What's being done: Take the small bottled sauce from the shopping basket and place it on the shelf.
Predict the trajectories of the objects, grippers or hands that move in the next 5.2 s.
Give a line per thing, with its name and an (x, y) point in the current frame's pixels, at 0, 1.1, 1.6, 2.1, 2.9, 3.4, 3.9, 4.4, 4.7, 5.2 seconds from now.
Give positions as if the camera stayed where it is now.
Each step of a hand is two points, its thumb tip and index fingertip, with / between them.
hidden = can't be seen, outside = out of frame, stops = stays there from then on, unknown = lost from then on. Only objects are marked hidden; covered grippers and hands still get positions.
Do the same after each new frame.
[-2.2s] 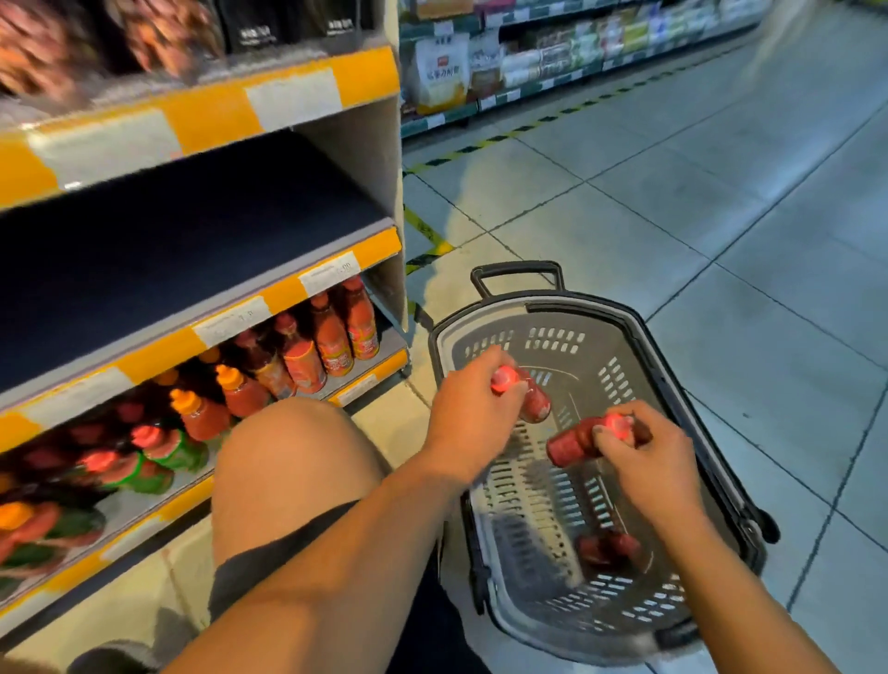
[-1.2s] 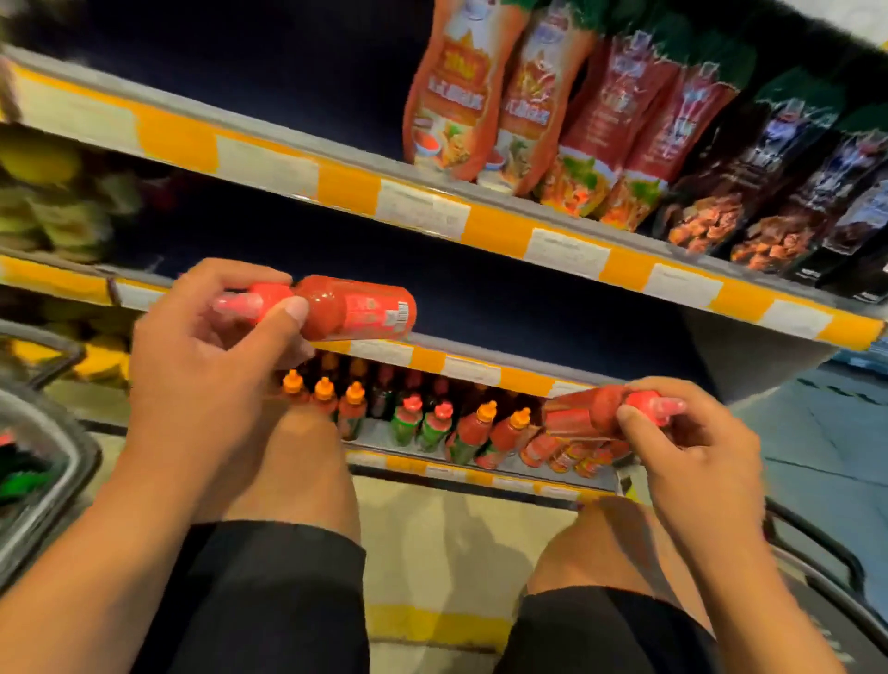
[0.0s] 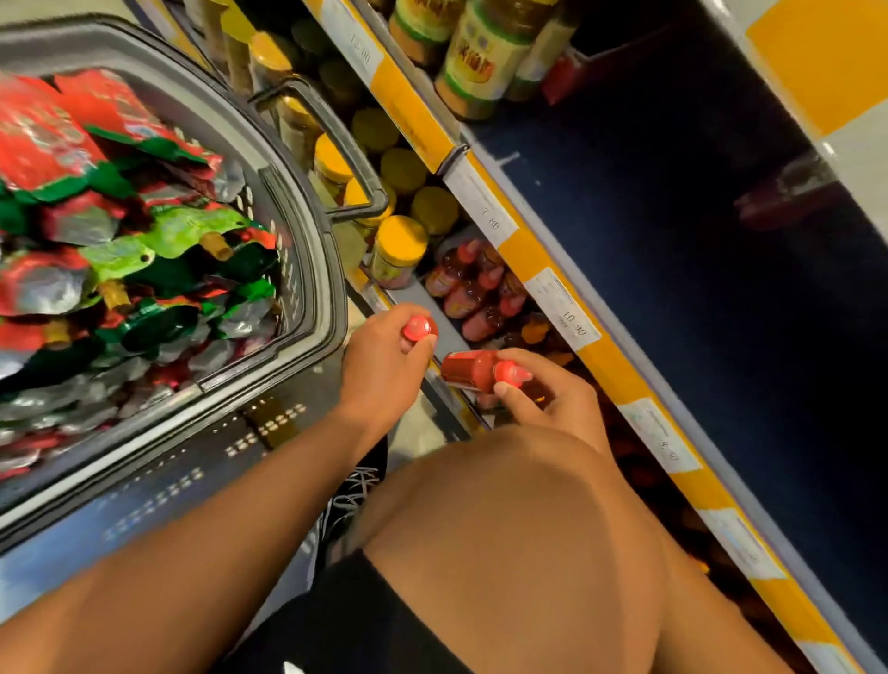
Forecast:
small red sauce bottle with pink-red cap: (413, 333) (458, 311) stops
small red sauce bottle with pink-red cap: (480, 371) (468, 346) stops
left hand: (430, 338)/(433, 327) (473, 311)/(469, 297) (447, 343)/(446, 321) (552, 437)/(572, 417) outside outside outside outside outside outside
right hand: (502, 387)/(497, 354) (491, 331)/(491, 339) (531, 402)/(538, 373) (684, 576)/(712, 530) outside outside outside outside outside outside

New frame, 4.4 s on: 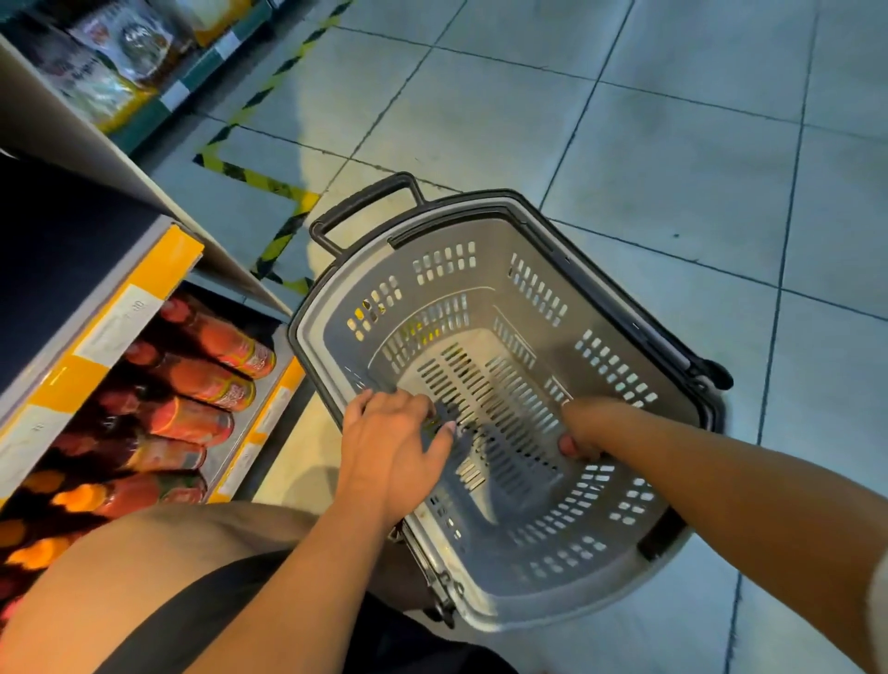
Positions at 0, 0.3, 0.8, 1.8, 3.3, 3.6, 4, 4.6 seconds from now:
small red sauce bottle with pink-red cap: (574, 446) (566, 441) (433, 386) hidden outside outside outside outside
left hand: (452, 417)/(432, 424) (449, 420)/(433, 419) (438, 420)/(424, 356) unknown
right hand: (580, 446)/(586, 441) (568, 446)/(570, 435) (420, 388)/(427, 385) outside outside outside outside outside

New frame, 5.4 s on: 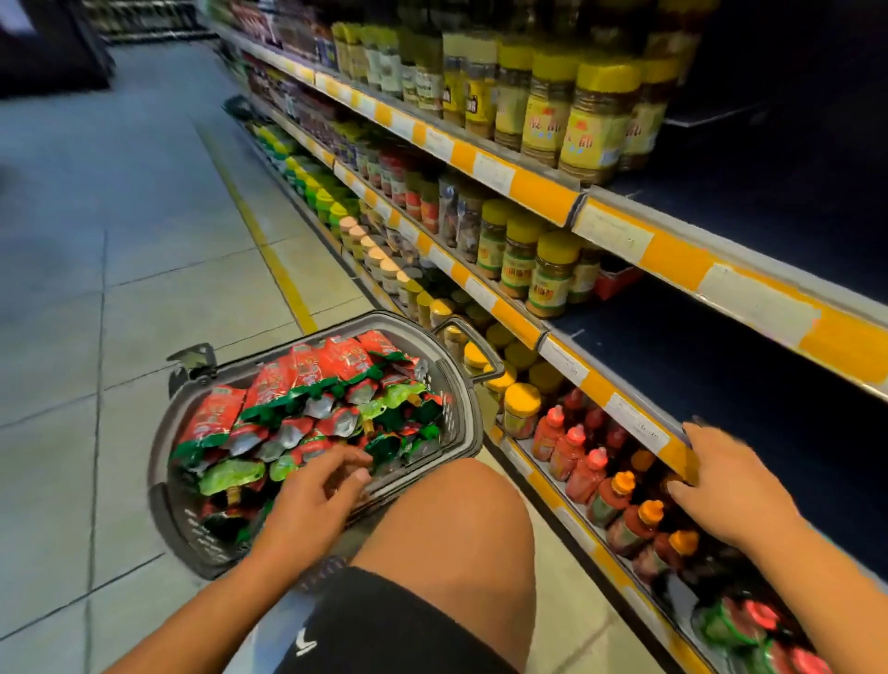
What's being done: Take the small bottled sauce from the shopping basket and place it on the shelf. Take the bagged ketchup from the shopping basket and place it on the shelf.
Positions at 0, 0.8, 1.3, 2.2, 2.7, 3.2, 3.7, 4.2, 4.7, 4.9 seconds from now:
red ketchup pouch with green spout: (211, 421) (211, 421) (211, 421) (211, 421) (207, 473) (205, 478) (157, 478) (268, 401) (407, 303) (531, 239)
red ketchup pouch with green spout: (269, 389) (269, 389) (269, 389) (269, 389) (228, 430) (279, 416) (278, 407) (321, 400) (633, 295) (779, 243)
gray shopping basket full of sauce pouches: (316, 442) (272, 430) (286, 423) (382, 286) stops
left hand: (362, 475)/(373, 467) (281, 480)/(286, 478) (295, 491)/(295, 488) (202, 532)/(181, 472) (193, 534)/(194, 488) (202, 521)/(198, 492) (113, 467)/(118, 467) unknown
right hand: (670, 494)/(681, 439) (287, 384)/(292, 348) (292, 399)/(290, 368) (239, 456)/(243, 432) (221, 420)/(235, 417) (284, 396)/(314, 379) (297, 396)/(308, 404) (350, 387)/(356, 400) (715, 248)/(707, 263) outside/(884, 166)

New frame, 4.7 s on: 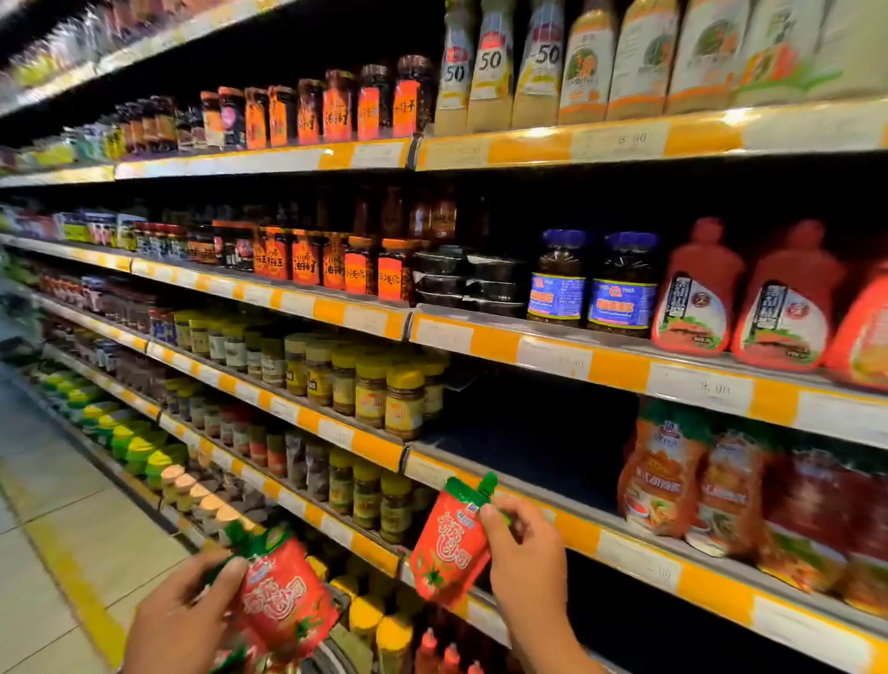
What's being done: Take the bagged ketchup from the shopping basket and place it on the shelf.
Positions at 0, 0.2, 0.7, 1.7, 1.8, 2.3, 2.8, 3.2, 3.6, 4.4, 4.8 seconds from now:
red ketchup pouch with green spout: (282, 595) (378, 509) (466, 424) (471, 410) (471, 411) (473, 404) (472, 400) (471, 400) (468, 402) (468, 402) hidden
red ketchup pouch with green spout: (451, 542) (514, 491) (526, 440) (512, 430) (512, 425) (509, 413) (508, 412) (507, 413) (506, 416) (506, 416) hidden
left hand: (244, 558)/(241, 558) (352, 466)/(358, 464) (452, 386)/(458, 392) (444, 438)/(449, 426) (463, 439)/(447, 415) (466, 430)/(452, 420) (472, 425)/(453, 415) (468, 429)/(453, 421) (423, 459)/(414, 428) outside outside
right hand: (483, 508)/(481, 520) (540, 448)/(535, 457) (549, 407)/(545, 406) (496, 445)/(509, 435) (495, 443)/(507, 436) (493, 434)/(501, 428) (492, 445)/(502, 432) (494, 444)/(511, 423) (509, 447)/(525, 419) outside/(175, 658) outside

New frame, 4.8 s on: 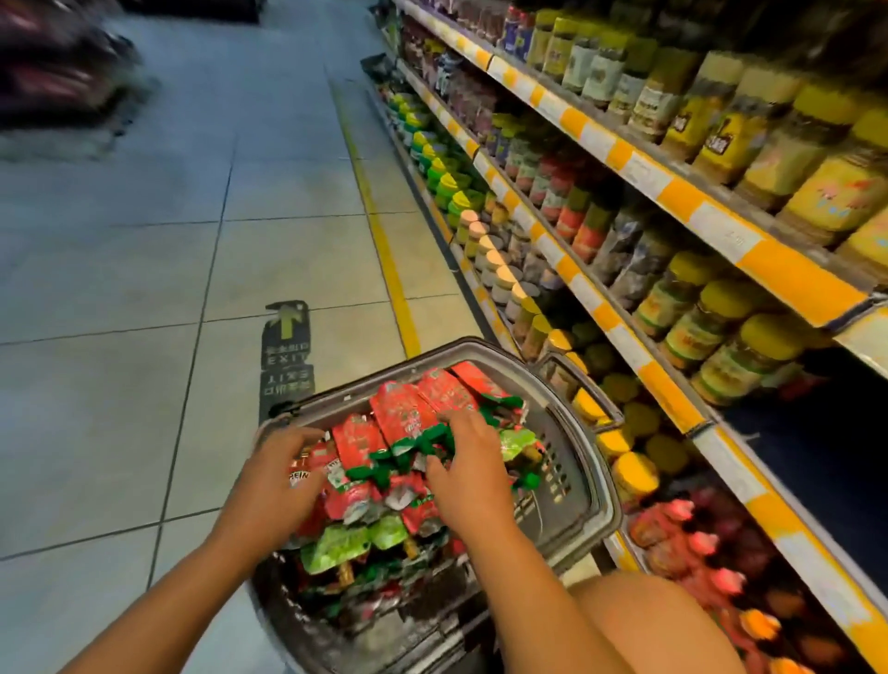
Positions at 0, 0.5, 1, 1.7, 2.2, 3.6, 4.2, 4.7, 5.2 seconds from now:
red ketchup pouch with green spout: (361, 447) (361, 447) (361, 447) (354, 443) (351, 455) (335, 433) (395, 414) (620, 369) outside
red ketchup pouch with green spout: (405, 417) (405, 417) (405, 417) (405, 417) (390, 417) (440, 416) (502, 451) (785, 503) outside
left hand: (328, 470)/(330, 437) (413, 471)/(414, 408) (391, 494)/(382, 420) (380, 506)/(377, 454) (355, 479)/(358, 466) (344, 471)/(335, 437) (412, 457)/(388, 415) (618, 420)/(583, 341) outside
right hand: (433, 452)/(441, 411) (447, 447)/(464, 406) (448, 451)/(452, 426) (405, 477)/(396, 426) (415, 470)/(401, 462) (453, 406)/(469, 410) (503, 430)/(537, 425) (774, 488)/(801, 466) outside

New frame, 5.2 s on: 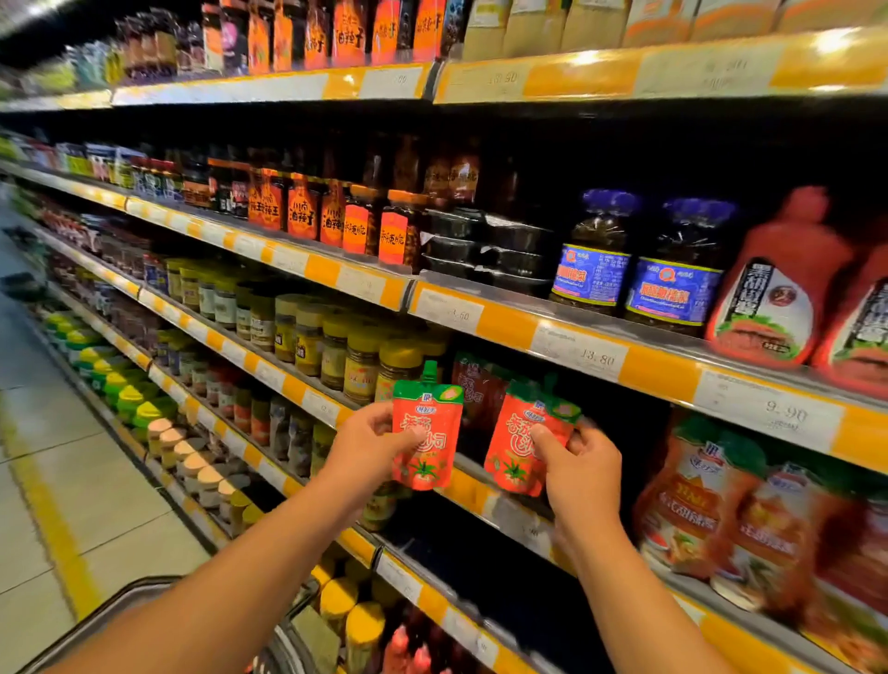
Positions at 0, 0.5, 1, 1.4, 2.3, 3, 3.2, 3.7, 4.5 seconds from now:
red ketchup pouch with green spout: (426, 435) (471, 400) (467, 410) (462, 400) (463, 393) (458, 396) (458, 396) (458, 396) hidden
red ketchup pouch with green spout: (527, 441) (528, 436) (517, 431) (506, 422) (504, 414) (500, 414) (500, 414) (500, 414) hidden
left hand: (422, 431)/(419, 414) (457, 403)/(457, 382) (463, 431)/(447, 406) (443, 425)/(438, 419) (455, 420)/(439, 405) (418, 455)/(415, 423) (360, 506)/(362, 468) outside outside
right hand: (535, 428)/(543, 421) (525, 431)/(542, 408) (506, 462)/(524, 443) (498, 458)/(510, 443) (502, 447)/(514, 453) (509, 459)/(525, 455) (485, 483)/(487, 464) outside/(206, 618) outside

